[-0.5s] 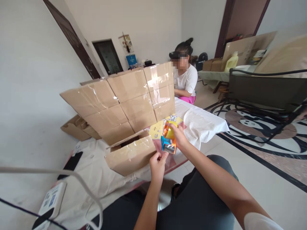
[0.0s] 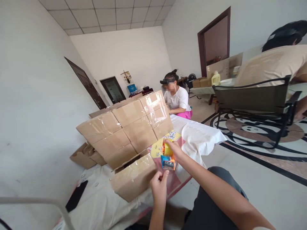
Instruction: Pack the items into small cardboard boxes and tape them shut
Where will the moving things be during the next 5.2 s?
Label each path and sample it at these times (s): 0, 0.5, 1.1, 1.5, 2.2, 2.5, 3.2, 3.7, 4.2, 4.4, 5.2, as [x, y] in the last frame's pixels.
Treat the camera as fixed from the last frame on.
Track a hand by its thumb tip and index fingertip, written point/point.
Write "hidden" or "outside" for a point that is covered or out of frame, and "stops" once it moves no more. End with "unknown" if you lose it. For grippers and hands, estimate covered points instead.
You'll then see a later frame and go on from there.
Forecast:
orange and blue tape dispenser with yellow roll: [168, 155] [166, 157] [162, 161] [163, 159] [165, 156] [166, 154] [170, 147] [175, 143] stops
strip of clear tape: [167, 171] [164, 169] [159, 166] [161, 165] [161, 165] [161, 166] [166, 169] [159, 167] [149, 169] [147, 168] [145, 165]
left hand: [167, 170]/[163, 183] [166, 167]/[166, 175] [159, 165]/[161, 173] [163, 163]/[162, 174] [165, 164]/[161, 176] [165, 164]/[160, 177] [173, 171]/[167, 182] [162, 166]/[164, 169] [152, 168]/[150, 165] [149, 169]/[148, 165] [147, 169]/[141, 163]
right hand: [163, 140]/[165, 143] [162, 144]/[163, 147] [161, 149]/[162, 153] [165, 147]/[167, 151] [166, 144]/[170, 149] [166, 143]/[169, 149] [172, 137]/[172, 142] [174, 141]/[175, 141] unknown

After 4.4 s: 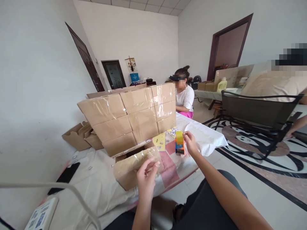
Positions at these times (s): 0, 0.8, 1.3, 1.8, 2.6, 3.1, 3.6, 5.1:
small cardboard box with taped flaps: [135, 166] [135, 166] [135, 166] [138, 164] [139, 162] [139, 160] [141, 159] [139, 163]
strip of clear tape: [154, 160] [155, 157] [147, 157] [144, 159] [131, 158] [132, 157] [135, 156] hidden
left hand: [159, 162]/[154, 158] [157, 162]/[148, 154] [149, 164]/[142, 156] [122, 165]/[116, 159] [133, 170]/[124, 156] [132, 170]/[124, 157] [132, 170]/[125, 157] [132, 169]/[138, 161]
right hand: [183, 135]/[183, 137] [156, 152]/[158, 153] [148, 152]/[151, 155] [149, 153]/[151, 158] [131, 153]/[136, 148] [133, 156]/[135, 142] [133, 156]/[137, 145] [176, 127]/[177, 125]

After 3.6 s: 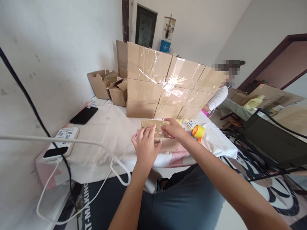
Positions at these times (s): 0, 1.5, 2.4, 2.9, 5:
left hand: [158, 140]/[155, 126] [160, 139]/[166, 135] [160, 138]/[163, 135] [160, 139]/[162, 134] unknown
right hand: [161, 128]/[164, 120] [198, 121]/[200, 120] [196, 117]/[196, 119] [201, 122]/[200, 124] unknown

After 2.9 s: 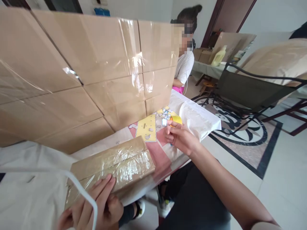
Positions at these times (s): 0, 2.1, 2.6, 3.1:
small cardboard box with taped flaps: [113, 171] hidden hidden [101, 173]
small white sticker: [165, 122] hidden [152, 159] [145, 157]

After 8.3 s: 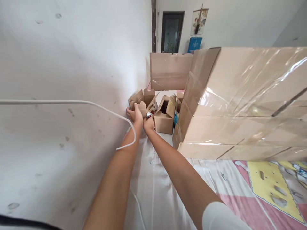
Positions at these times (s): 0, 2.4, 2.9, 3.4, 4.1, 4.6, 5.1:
small open cardboard box with notched flaps: [141, 104] outside outside stops
white Super Meal snack pouch: [150, 115] outside outside outside outside outside outside
left hand: [136, 105]/[131, 107] outside/[207, 227] outside outside outside outside outside
right hand: [146, 119]/[154, 114] outside outside outside outside outside outside

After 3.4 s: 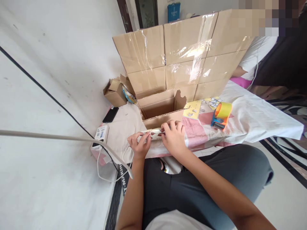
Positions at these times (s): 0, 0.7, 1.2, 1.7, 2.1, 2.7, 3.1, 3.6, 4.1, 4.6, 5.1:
white Super Meal snack pouch: [154, 134] [155, 135] [155, 135] [155, 132] [156, 130] [155, 129] [155, 128] [153, 128] [156, 128] [164, 125] [184, 123]
left hand: [148, 135]/[148, 133] [148, 135]/[148, 133] [148, 136]/[149, 136] [146, 132]/[148, 130] [151, 131]/[149, 126] [147, 130]/[149, 127] [146, 130]/[148, 125] [143, 129]/[140, 128] [140, 129]/[141, 132] [142, 127]/[141, 125] [181, 124]/[177, 123]
right hand: [164, 133]/[163, 129] [166, 133]/[163, 130] [166, 132]/[163, 130] [165, 127]/[161, 125] [165, 125]/[161, 124] [163, 123]/[161, 122] [163, 122]/[161, 121] [164, 121]/[162, 120] [163, 128]/[166, 120] [173, 124]/[171, 119] [228, 110]/[230, 105]

